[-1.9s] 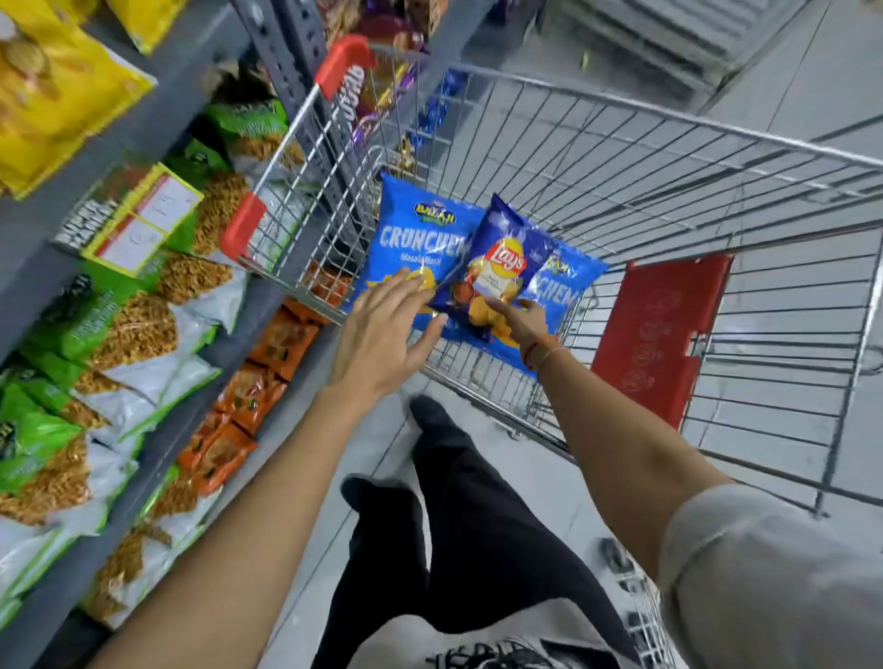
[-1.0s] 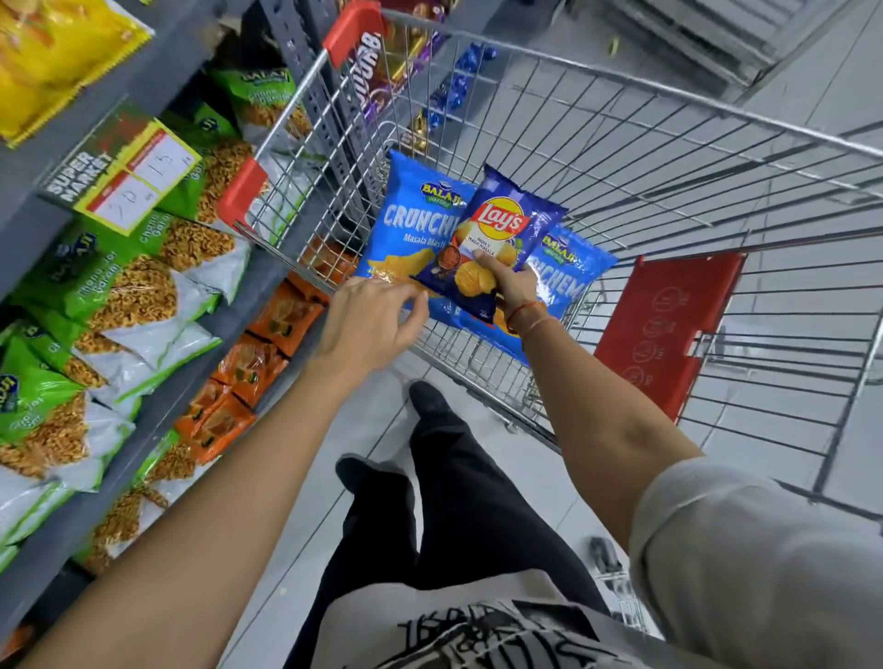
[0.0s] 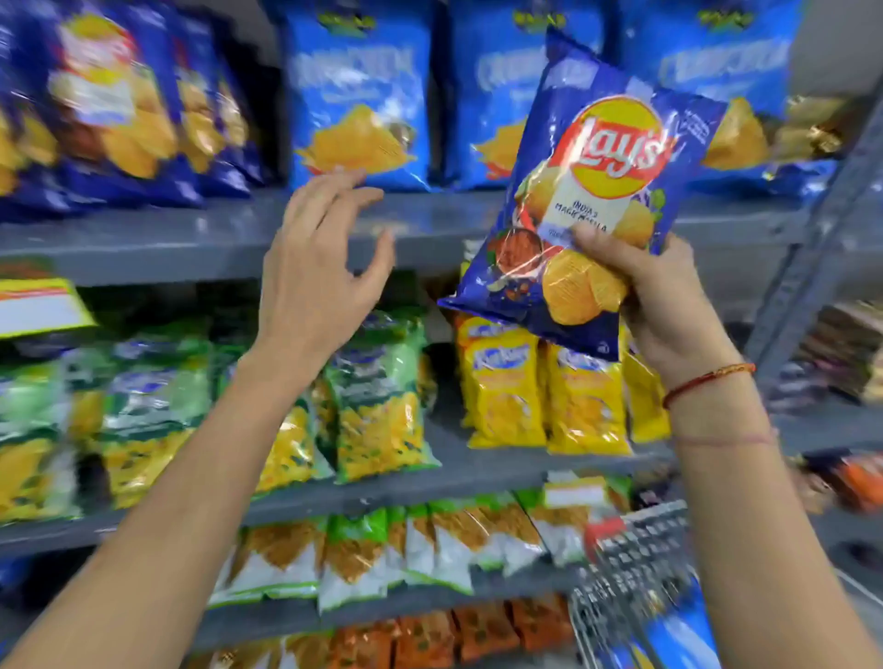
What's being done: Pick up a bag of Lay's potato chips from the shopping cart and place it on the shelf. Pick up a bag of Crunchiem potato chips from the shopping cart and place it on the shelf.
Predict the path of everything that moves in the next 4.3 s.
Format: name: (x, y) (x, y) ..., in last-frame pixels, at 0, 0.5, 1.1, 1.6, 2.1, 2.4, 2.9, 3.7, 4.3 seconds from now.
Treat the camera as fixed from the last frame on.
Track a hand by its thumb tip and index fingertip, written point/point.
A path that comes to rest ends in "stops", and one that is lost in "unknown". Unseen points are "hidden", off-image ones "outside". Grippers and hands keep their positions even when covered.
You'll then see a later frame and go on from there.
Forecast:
dark blue Lay's chips bag: (590, 200) (226, 42) (111, 106) stops
blue Balaji Crunchem chips bag: (676, 641) (676, 641) (676, 641) (676, 641) (676, 641) (676, 641) (717, 668) (716, 653) (851, 491)
left hand: (383, 229)/(372, 200) (147, 223)/(117, 219) (144, 233)/(126, 244) (199, 225)/(188, 222) (621, 383)/(601, 368) (707, 564)/(681, 542) (680, 637)/(657, 624) (706, 616)/(696, 635) (815, 456)/(780, 473)
right hand: (570, 237)/(572, 213) (221, 96)/(237, 70) (94, 136)/(152, 119) (306, 133)/(326, 127) (731, 368)/(735, 374) (813, 601)/(809, 607) outside (748, 635)/outside (880, 488)/outside

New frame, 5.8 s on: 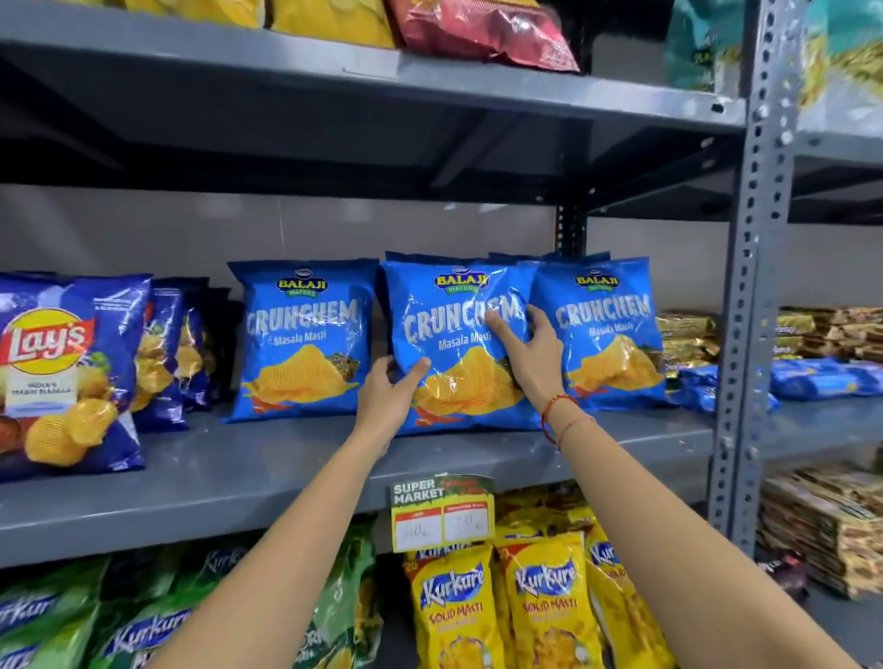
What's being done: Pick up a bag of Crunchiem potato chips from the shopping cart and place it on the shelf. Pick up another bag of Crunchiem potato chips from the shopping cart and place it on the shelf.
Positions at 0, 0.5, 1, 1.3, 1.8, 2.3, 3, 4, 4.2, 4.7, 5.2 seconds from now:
blue Balaji Crunchem chips bag: outside outside outside outside outside outside outside (302, 312) (295, 339) (295, 353) (301, 356)
left hand: (429, 354)/(401, 355) (624, 444)/(614, 422) outside outside outside outside outside (273, 364)/(257, 349) (261, 379)/(249, 366) (266, 383)/(258, 382) (119, 444)/(98, 413)
right hand: (489, 312)/(517, 307) (759, 440)/(757, 454) outside outside outside outside outside (314, 319)/(360, 341) (301, 341)/(327, 343) (300, 345)/(331, 350) (168, 349)/(227, 315)

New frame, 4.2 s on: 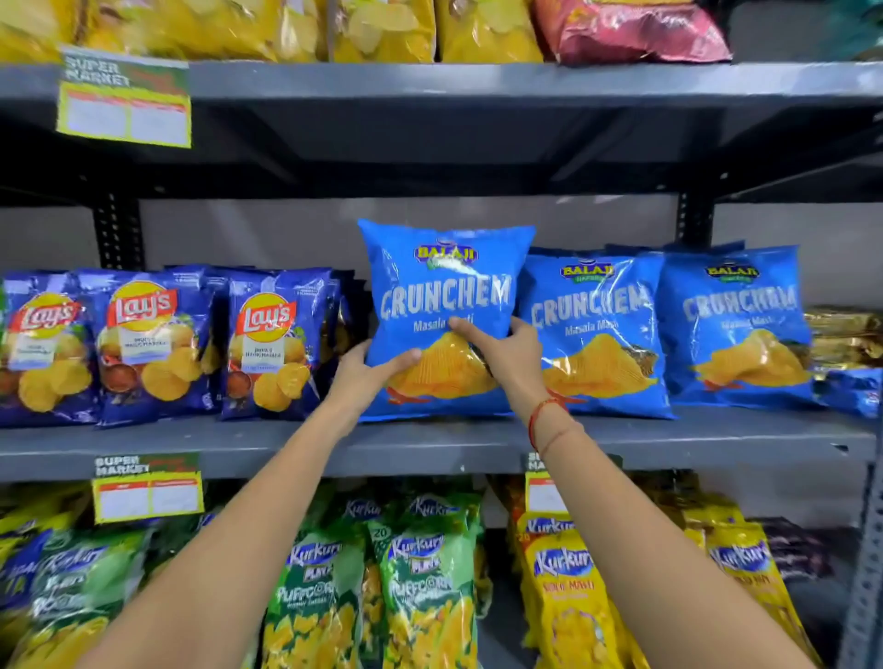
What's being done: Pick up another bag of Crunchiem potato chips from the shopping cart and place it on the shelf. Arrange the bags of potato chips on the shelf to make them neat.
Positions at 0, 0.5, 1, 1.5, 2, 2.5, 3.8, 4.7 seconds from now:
dark blue Lay's chips bag: (272, 342) (272, 342) (272, 342) (276, 343) (264, 337) (260, 336) (245, 344) (245, 344)
left hand: (418, 352)/(403, 342) (414, 357)/(403, 358) (320, 396)/(302, 372) (237, 428)/(210, 430) (237, 432)/(216, 447) (239, 426)/(217, 420) (426, 304)/(404, 303) (564, 300)/(532, 300)
right hand: (452, 321)/(470, 325) (443, 327)/(465, 332) (354, 325)/(390, 299) (265, 403)/(300, 370) (256, 400)/(294, 365) (250, 373)/(309, 336) (443, 306)/(480, 292) (620, 292)/(700, 279)

